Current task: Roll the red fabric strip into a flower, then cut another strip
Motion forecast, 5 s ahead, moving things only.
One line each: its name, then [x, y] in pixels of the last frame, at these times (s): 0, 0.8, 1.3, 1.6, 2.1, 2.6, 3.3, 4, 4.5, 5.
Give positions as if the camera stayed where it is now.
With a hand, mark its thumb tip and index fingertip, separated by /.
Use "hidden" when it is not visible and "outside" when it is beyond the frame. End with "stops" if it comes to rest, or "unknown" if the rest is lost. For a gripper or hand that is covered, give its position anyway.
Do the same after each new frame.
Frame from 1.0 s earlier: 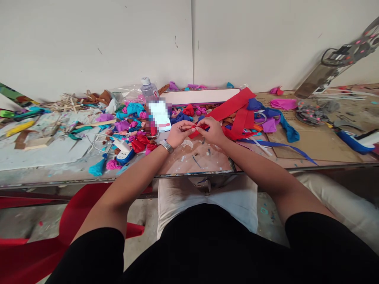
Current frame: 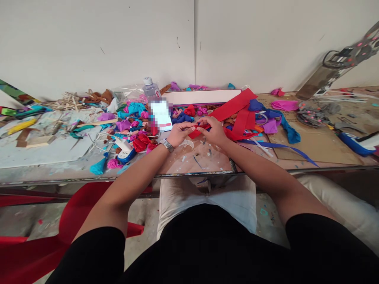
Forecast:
left hand: [197, 129]/[197, 125] [195, 126]/[195, 128] [195, 127]/[194, 129] [195, 128]/[193, 129] [194, 126]/[193, 128] [195, 126]/[193, 127] [195, 127]/[194, 126] [198, 130]/[196, 135] stops
right hand: [196, 128]/[196, 122] [197, 125]/[195, 124] [197, 126]/[196, 125] [197, 127]/[196, 126] [197, 126]/[196, 124] [196, 128]/[195, 126] [195, 129]/[196, 127] [194, 134]/[198, 131] [195, 130]/[198, 129] [197, 129]/[193, 124]

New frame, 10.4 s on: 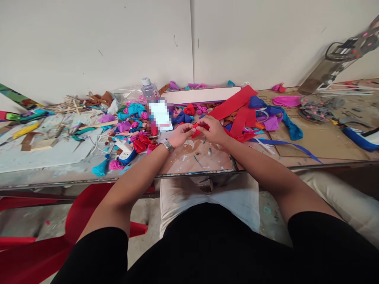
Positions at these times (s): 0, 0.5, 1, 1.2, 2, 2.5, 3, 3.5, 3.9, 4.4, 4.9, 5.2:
left hand: [198, 130]/[195, 132] [198, 130]/[195, 126] [198, 131]/[197, 127] [198, 131]/[197, 127] [198, 130]/[195, 125] [197, 134]/[191, 126] [196, 133]/[192, 124] [196, 127]/[194, 128] stops

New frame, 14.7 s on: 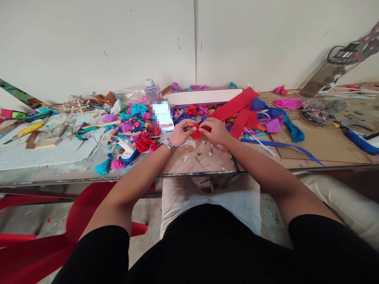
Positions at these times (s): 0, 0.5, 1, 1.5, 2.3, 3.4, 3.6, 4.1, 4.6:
right hand: [198, 129]/[199, 130] [198, 130]/[201, 130] [198, 129]/[199, 130] [198, 130]/[200, 131] [198, 129]/[200, 129] [197, 133]/[194, 129] [198, 129]/[197, 125] [200, 127]/[200, 122] [198, 131]/[198, 127]

